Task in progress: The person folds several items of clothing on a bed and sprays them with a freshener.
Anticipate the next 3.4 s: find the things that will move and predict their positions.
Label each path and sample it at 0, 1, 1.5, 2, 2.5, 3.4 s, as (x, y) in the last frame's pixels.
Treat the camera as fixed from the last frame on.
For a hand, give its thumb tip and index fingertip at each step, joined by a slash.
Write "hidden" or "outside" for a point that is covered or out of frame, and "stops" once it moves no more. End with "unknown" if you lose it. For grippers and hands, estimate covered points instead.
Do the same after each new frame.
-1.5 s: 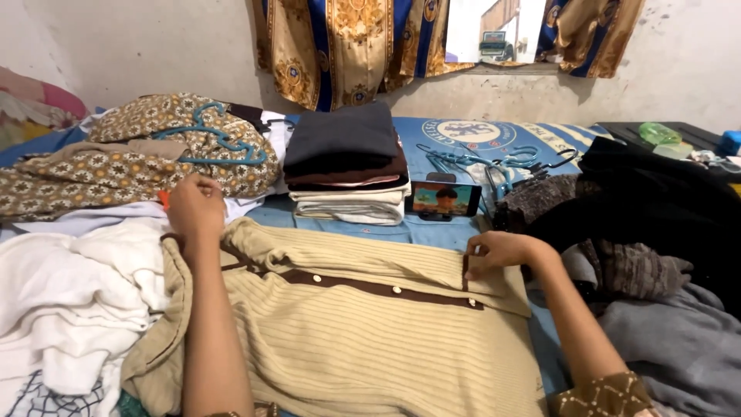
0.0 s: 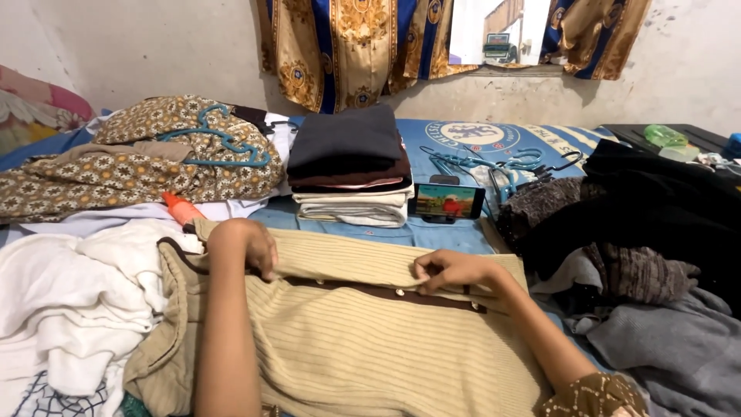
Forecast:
left hand: (268, 280)/(271, 266) (292, 261)/(293, 258) (286, 229)/(286, 228) (298, 240)/(285, 238) (293, 234)/(292, 236) (319, 220)/(322, 213)
right hand: (424, 295)/(433, 279) (421, 294)/(417, 295) (454, 258)/(448, 257) (476, 267)/(478, 267) (484, 263)/(484, 256) (436, 244)/(438, 239)

